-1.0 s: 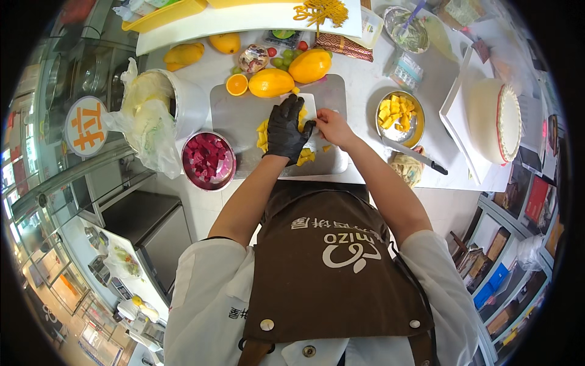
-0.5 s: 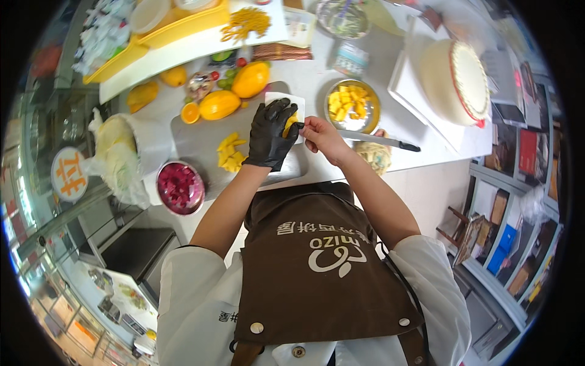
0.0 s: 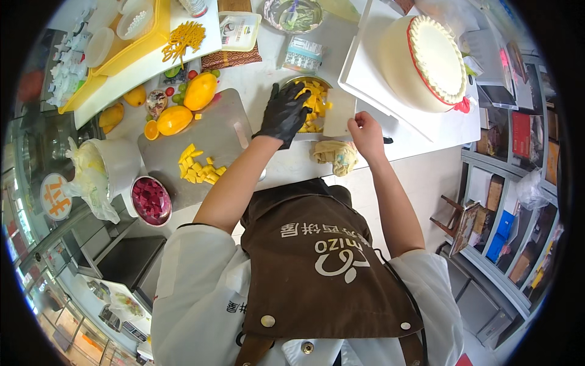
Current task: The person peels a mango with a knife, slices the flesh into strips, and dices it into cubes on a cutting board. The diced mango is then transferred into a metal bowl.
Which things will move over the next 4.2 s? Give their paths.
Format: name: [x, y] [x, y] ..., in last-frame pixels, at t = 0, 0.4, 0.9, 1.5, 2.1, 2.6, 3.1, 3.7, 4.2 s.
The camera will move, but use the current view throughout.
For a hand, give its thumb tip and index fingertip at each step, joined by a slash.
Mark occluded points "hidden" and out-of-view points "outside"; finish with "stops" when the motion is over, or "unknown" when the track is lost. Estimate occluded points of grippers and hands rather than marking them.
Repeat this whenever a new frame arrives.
white plastic scraper: [339, 113] [334, 112] [329, 122] [227, 146] [253, 124] [340, 121] [332, 123] [221, 151] [279, 129]
bunch of diced mango: [197, 167] [197, 167] [218, 156] [225, 147] [252, 128] [313, 102] hidden hidden hidden
small mango cube: [198, 116] [198, 116] [198, 116] [198, 116] [198, 116] [198, 116] [198, 136] [198, 157] [271, 116]
left hand: [303, 109]/[306, 95] [217, 176]/[192, 155] [221, 160]/[197, 137] [227, 158]/[214, 137] [254, 139]/[246, 116] [305, 110]/[309, 95] [220, 124]/[213, 109] [199, 168]/[191, 154] [271, 124]/[271, 108]
right hand: [350, 120]/[352, 121] [346, 118]/[348, 120] [339, 133]/[337, 134] [233, 158]/[232, 159] [260, 144]/[260, 146] [349, 127]/[350, 133] [348, 127]/[348, 135] [233, 149]/[240, 147] [282, 136]/[285, 142]

